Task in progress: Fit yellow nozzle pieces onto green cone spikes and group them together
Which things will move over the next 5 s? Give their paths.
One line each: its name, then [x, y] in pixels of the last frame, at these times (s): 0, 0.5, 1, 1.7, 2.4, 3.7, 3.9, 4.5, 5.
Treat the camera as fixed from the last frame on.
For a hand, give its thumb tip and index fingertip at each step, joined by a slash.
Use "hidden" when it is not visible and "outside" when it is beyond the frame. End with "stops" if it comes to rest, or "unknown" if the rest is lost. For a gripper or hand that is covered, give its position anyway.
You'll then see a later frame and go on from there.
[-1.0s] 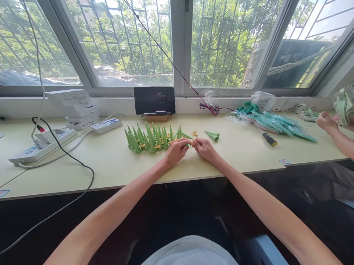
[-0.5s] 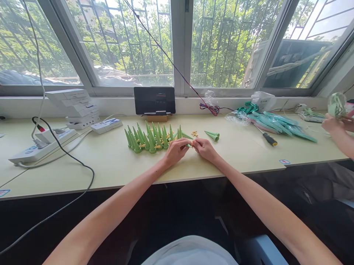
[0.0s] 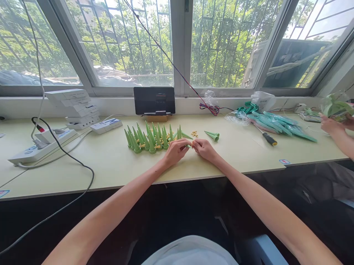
green cone spike: [187, 146] [187, 146] [188, 146] [187, 146] [186, 144] [186, 143] [187, 144] [186, 140] [184, 140]
left hand: [189, 147]/[193, 146] [189, 148]/[193, 147] [191, 146]/[193, 147] [191, 146]/[192, 147] [191, 145]/[190, 148] [191, 146]/[189, 150] [191, 147]/[191, 147] [192, 154]/[188, 159] [191, 156]/[188, 160]
right hand: [193, 142]/[194, 149] [192, 142]/[195, 150] [192, 142]/[196, 150] [192, 141]/[194, 149] [191, 141]/[194, 150] [189, 141]/[189, 144] [189, 141]/[191, 144] [188, 133]/[190, 136] [184, 135]/[186, 137]

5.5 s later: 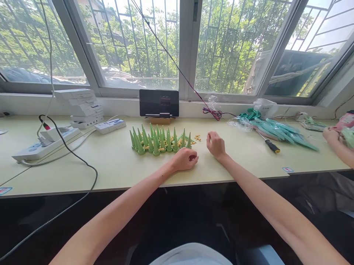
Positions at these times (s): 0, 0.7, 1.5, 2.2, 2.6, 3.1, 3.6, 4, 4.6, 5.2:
green cone spike: [215, 140] [212, 138] [213, 139] [212, 135] [205, 140] [199, 146] [197, 146] [197, 146] [196, 143] [195, 143]
left hand: [197, 158]/[192, 163] [196, 157]/[191, 162] [197, 158]/[191, 162] [197, 156]/[191, 161] [196, 153]/[196, 155] [199, 156]/[195, 156] [198, 155]/[192, 157] [199, 154]/[192, 157] [197, 150]/[195, 150] [196, 151]/[196, 144]
right hand: [209, 135]/[207, 136] [215, 141]/[213, 140] [214, 141]/[214, 141] [212, 137]/[211, 135] [203, 139]/[205, 136] [198, 145]/[198, 140] [199, 143]/[197, 143] [200, 142]/[201, 150] [201, 140]/[202, 148] [203, 143]/[201, 140]

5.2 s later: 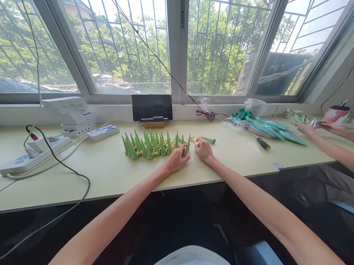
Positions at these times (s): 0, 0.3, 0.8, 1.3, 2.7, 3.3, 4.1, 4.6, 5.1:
left hand: [190, 153]/[190, 147] [190, 153]/[189, 147] [190, 154]/[190, 149] [191, 155]/[191, 149] [191, 156]/[191, 151] [191, 156]/[191, 153] [191, 156]/[190, 154] [191, 156]/[190, 154] [192, 157]/[189, 156]

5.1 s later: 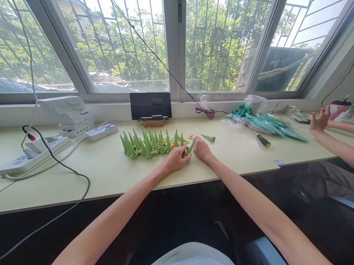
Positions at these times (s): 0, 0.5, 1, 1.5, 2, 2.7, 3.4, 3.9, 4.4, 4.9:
green cone spike: [190, 148] [190, 148] [190, 149] [190, 148] [191, 149] [191, 149] [191, 150] [190, 149] [187, 144] [185, 141]
left hand: [191, 155]/[189, 155] [191, 154]/[189, 155] [191, 155]/[189, 155] [191, 155]/[189, 155] [191, 155]/[189, 155] [191, 155]/[188, 156] [191, 155]/[187, 157] [191, 155]/[186, 157] [190, 150]/[185, 152] [188, 148]/[185, 149]
right hand: [196, 144]/[193, 142] [195, 144]/[193, 144] [195, 143]/[194, 144] [196, 144]/[194, 145] [195, 145]/[193, 146] [196, 144]/[194, 145] [194, 145]/[194, 145] [196, 143]/[195, 143] [193, 140]/[194, 142] [190, 139]/[193, 141]

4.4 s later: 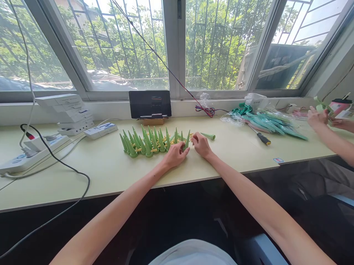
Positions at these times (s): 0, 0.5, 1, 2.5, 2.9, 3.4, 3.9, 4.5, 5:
small yellow nozzle piece: hidden hidden hidden [191, 136] [191, 136] [194, 138] [187, 140] stops
left hand: [190, 149]/[185, 151] [188, 146]/[185, 147] [188, 146]/[185, 145] [190, 149]/[187, 148] [189, 149]/[187, 148] [187, 147]/[186, 146] [184, 144]/[185, 143] [182, 141]/[186, 143] [186, 144]/[185, 140]
right hand: [193, 138]/[194, 141] [190, 137]/[193, 140] [194, 138]/[194, 140] [192, 138]/[191, 137] [191, 136]/[191, 136] [194, 137]/[193, 139] [189, 141]/[188, 142] stops

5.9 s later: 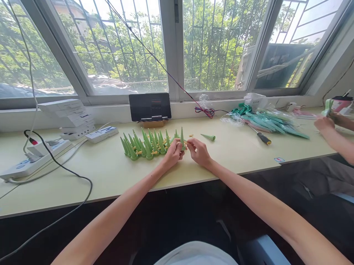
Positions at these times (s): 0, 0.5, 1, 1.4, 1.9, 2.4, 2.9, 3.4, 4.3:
left hand: [184, 143]/[184, 144] [182, 141]/[185, 144] [180, 140]/[184, 143] [181, 141]/[183, 144] [182, 142]/[183, 145] [184, 141]/[185, 145] [184, 142]/[185, 146] [184, 142]/[184, 149] [190, 149]/[188, 151]

